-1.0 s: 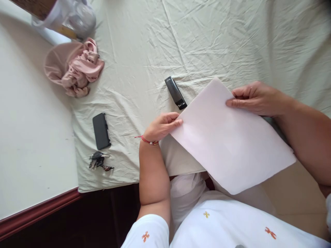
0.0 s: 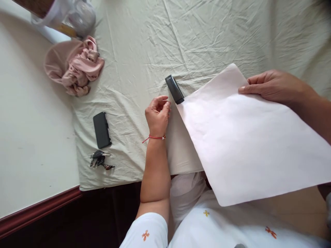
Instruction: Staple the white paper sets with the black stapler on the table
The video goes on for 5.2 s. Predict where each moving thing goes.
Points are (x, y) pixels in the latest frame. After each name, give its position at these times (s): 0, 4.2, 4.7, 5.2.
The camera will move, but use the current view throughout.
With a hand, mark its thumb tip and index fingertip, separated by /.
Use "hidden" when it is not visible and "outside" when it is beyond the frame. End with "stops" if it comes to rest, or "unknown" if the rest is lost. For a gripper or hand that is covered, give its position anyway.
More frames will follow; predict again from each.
stack of white paper sheets: (248, 141) (239, 137) (246, 149) (225, 114)
left hand: (171, 101)/(168, 98) (142, 99)/(145, 101) (197, 121)/(197, 125) (176, 108)/(172, 123)
right hand: (237, 91)/(236, 95) (232, 100)/(234, 102) (233, 114)/(225, 116) (265, 57)/(240, 87)

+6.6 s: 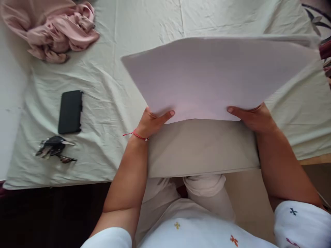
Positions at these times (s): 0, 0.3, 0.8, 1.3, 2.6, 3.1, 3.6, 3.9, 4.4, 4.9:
stack of white paper sheets: (215, 79) (208, 100) (208, 143) (209, 128) (210, 136) (210, 135) (209, 136) (211, 137) stops
left hand: (173, 109)/(169, 109) (172, 115)/(174, 116) (181, 140)/(180, 144) (171, 117)/(168, 118) (167, 107)/(163, 114) (171, 105)/(166, 111) (167, 99)/(163, 111) (168, 102)/(161, 115) (167, 101)/(161, 114) (161, 94)/(168, 112)
right hand: (227, 110)/(231, 98) (282, 83)/(249, 89) (227, 134)/(215, 125) (225, 113)/(222, 112) (226, 110)/(228, 113) (227, 109)/(227, 112) (226, 112)/(227, 115) (226, 112)/(228, 116) stops

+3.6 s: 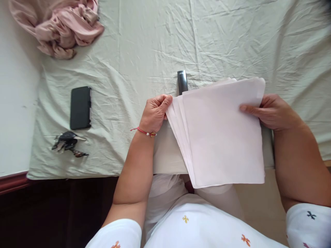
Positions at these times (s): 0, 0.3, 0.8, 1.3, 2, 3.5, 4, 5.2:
stack of white paper sheets: (220, 134) (222, 135) (222, 137) (221, 137) (218, 141) (217, 70) (229, 56) (224, 73)
left hand: (176, 95)/(171, 107) (178, 97)/(169, 111) (176, 96)/(169, 111) (170, 89)/(176, 108) (187, 108)/(180, 115) (158, 88)/(153, 91) (176, 102)/(168, 102) (182, 113)/(172, 103)
right hand: (239, 108)/(239, 111) (239, 108)/(240, 113) (238, 111)/(239, 114) (238, 111)/(239, 114) (233, 114)/(234, 115) (244, 103)/(247, 88) (277, 95)/(293, 70) (247, 112)/(261, 88)

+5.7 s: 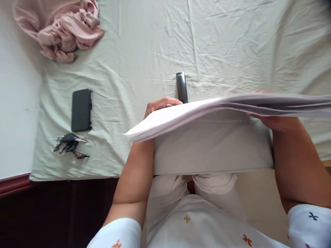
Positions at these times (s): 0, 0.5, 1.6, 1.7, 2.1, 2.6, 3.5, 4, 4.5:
stack of white paper sheets: (222, 108) (226, 82) (227, 92) (227, 83) (222, 74) (222, 74) (203, 73) (228, 153) (223, 153)
right hand: (245, 112)/(244, 103) (241, 113)/(247, 102) (238, 111)/(239, 103) (237, 110)/(238, 101) (235, 114)/(241, 100) (234, 113)/(240, 99) (252, 93)/(252, 99) (279, 88)/(235, 113) (233, 132)/(229, 129)

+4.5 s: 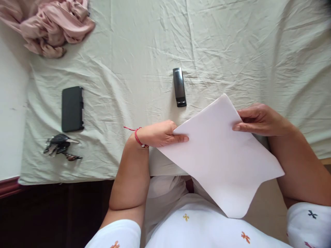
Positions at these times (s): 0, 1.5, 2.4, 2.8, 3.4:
stack of white paper sheets: (222, 153) (237, 142) (239, 145) (241, 147) (249, 153)
left hand: (190, 142)/(177, 148) (175, 113)/(174, 114) (170, 104)/(171, 103) (169, 100)/(172, 90) (176, 101)/(178, 91)
right hand: (233, 130)/(228, 127) (236, 103)/(236, 109) (236, 105)/(238, 108) (237, 106)/(241, 107) (243, 102)/(247, 105)

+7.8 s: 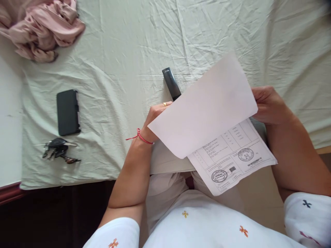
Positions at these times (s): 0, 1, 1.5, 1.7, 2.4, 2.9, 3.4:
stack of white paper sheets: (215, 124) (218, 127) (200, 86) (200, 77) (210, 67) (206, 70) (206, 68)
right hand: (232, 110)/(227, 104) (232, 123)/(228, 112) (243, 95)/(241, 90) (254, 85)/(251, 75) (240, 89)/(245, 73) (241, 89)/(241, 78) (242, 89)/(243, 75)

